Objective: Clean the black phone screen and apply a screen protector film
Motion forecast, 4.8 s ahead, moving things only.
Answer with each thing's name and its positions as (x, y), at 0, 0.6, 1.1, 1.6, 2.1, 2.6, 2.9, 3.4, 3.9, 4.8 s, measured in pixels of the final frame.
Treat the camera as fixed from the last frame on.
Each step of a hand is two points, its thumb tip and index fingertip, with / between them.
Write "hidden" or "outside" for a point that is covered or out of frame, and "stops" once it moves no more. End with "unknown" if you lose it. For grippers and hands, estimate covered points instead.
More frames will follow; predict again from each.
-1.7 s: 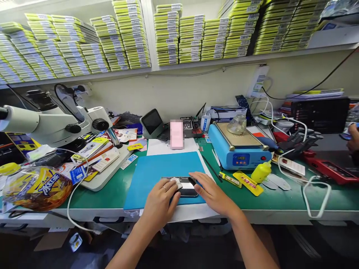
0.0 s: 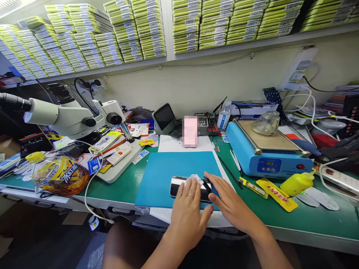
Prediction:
white cleaning wipe: (194, 182) (179, 181) (200, 184) (175, 180) (204, 183) (176, 178) (195, 179) (185, 183) (201, 187) (202, 182)
left hand: (210, 204)/(201, 181) (190, 198)/(187, 179) (222, 209)/(214, 184) (186, 196)/(184, 178) (224, 207)/(215, 183) (188, 192)/(183, 175) (210, 196)/(201, 178) (192, 198)/(194, 186) (206, 202)/(208, 190) (208, 195)/(210, 183)
right hand: (206, 194)/(203, 174) (208, 192)/(203, 175) (208, 192)/(202, 175) (209, 192)/(202, 174) (212, 188)/(205, 172) (209, 192)/(203, 174) (209, 192)/(204, 173) (211, 191)/(204, 173) (212, 191)/(204, 173) (220, 191)/(205, 172)

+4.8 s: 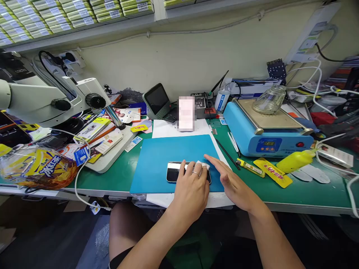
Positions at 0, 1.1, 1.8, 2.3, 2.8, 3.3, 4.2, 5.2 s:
white cleaning wipe: (200, 166) (207, 170) (174, 166) (181, 162) (182, 163) (201, 179) (170, 168) (158, 159)
left hand: (207, 178)/(209, 166) (213, 183)/(212, 170) (177, 182)/(179, 168) (182, 173)/(185, 163) (185, 174)/(187, 162) (209, 198)/(210, 179) (168, 182)/(175, 168) (172, 177)/(168, 156)
right hand: (221, 174)/(203, 155) (221, 174)/(203, 156) (219, 175)/(203, 155) (219, 174)/(203, 156) (218, 175)/(201, 156) (223, 175)/(207, 151) (222, 174)/(206, 153) (167, 164)/(167, 166)

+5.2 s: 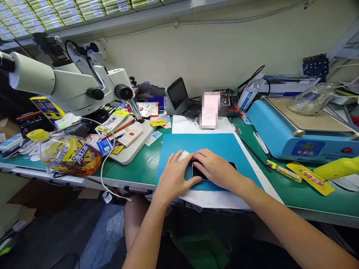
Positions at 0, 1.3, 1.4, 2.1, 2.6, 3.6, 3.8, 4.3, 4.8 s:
white cleaning wipe: (183, 156) (185, 155) (185, 156) (182, 155) (183, 156) (183, 159) (183, 156) (198, 169) (195, 169)
clear screen protector: (214, 170) (214, 170) (214, 170) (217, 170) (219, 161) (217, 153) stops
left hand: (198, 176)/(194, 154) (196, 179)/(195, 155) (196, 179)/(195, 154) (198, 179)/(199, 149) (200, 180)/(202, 162) (182, 156)/(180, 160) (180, 151)/(179, 151) (203, 177)/(206, 168) (201, 178)/(200, 170)
right hand: (194, 162)/(192, 164) (192, 161)/(193, 163) (192, 161)/(193, 163) (193, 162)/(192, 160) (236, 145)/(207, 146) (268, 161)/(240, 153) (261, 161)/(239, 149) (258, 160)/(238, 147) (253, 161)/(235, 149)

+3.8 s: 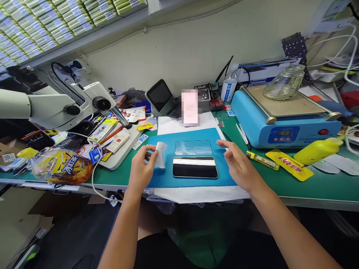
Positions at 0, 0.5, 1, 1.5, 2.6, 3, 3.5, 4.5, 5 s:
white cleaning wipe: (160, 155) (174, 166) (173, 167) (193, 171) (220, 213) (188, 161) (195, 167) (202, 167) (201, 168)
left hand: (156, 151)/(157, 151) (179, 174)/(182, 164) (178, 174)/(179, 167) (206, 190)/(197, 164) (207, 201)/(226, 196) (184, 166)/(192, 159) (187, 163)/(197, 157) (224, 184)/(205, 161) (224, 187)/(204, 163)
right hand: (227, 151)/(215, 142) (226, 151)/(215, 140) (223, 153)/(212, 142) (224, 153)/(212, 142) (221, 154)/(210, 143) stops

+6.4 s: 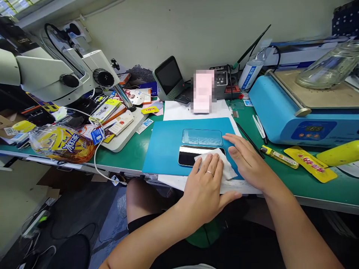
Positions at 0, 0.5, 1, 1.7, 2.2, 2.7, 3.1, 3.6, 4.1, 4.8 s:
white cleaning wipe: (218, 163) (189, 161) (188, 160) (212, 163) (215, 164) (222, 167) (226, 174) (219, 170) (205, 156) (208, 156)
left hand: (243, 192)/(222, 158) (205, 182)/(193, 157) (207, 178)/(191, 153) (238, 189)/(217, 158) (243, 192)/(221, 158) (250, 199)/(229, 163) (258, 215)/(235, 170) (246, 201)/(226, 163) (232, 179)/(209, 150) (237, 180)/(213, 150)
right hand: (229, 147)/(220, 137) (223, 149)/(219, 139) (222, 150)/(218, 139) (233, 148)/(219, 138) (233, 150)/(220, 139) (234, 150)/(220, 139) (235, 149)/(220, 140) (236, 149)/(221, 139) (233, 150)/(219, 139) (236, 149)/(220, 138)

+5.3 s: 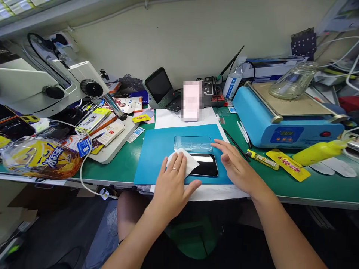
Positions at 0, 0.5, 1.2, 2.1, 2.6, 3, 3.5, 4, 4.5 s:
white cleaning wipe: (182, 162) (190, 168) (177, 167) (199, 180) (163, 152) (162, 151) (165, 153) (152, 150) (152, 150)
clear screen protector: (193, 144) (194, 144) (193, 144) (193, 144) (193, 143) (192, 142) (191, 155) (190, 161) (193, 162)
left hand: (200, 178)/(187, 155) (203, 185)/(195, 162) (192, 182)/(182, 160) (197, 177)/(203, 182) (161, 149)/(164, 144) (171, 157)/(174, 158) (165, 153)/(172, 147) (182, 168)/(183, 151) (181, 175)/(181, 150)
right hand: (222, 155)/(209, 144) (223, 154)/(210, 145) (221, 153)/(210, 144) (216, 154)/(210, 146) (197, 150)/(194, 130) (197, 152)/(198, 137) (201, 150)/(195, 151) (200, 174)/(194, 164) (203, 174)/(197, 156)

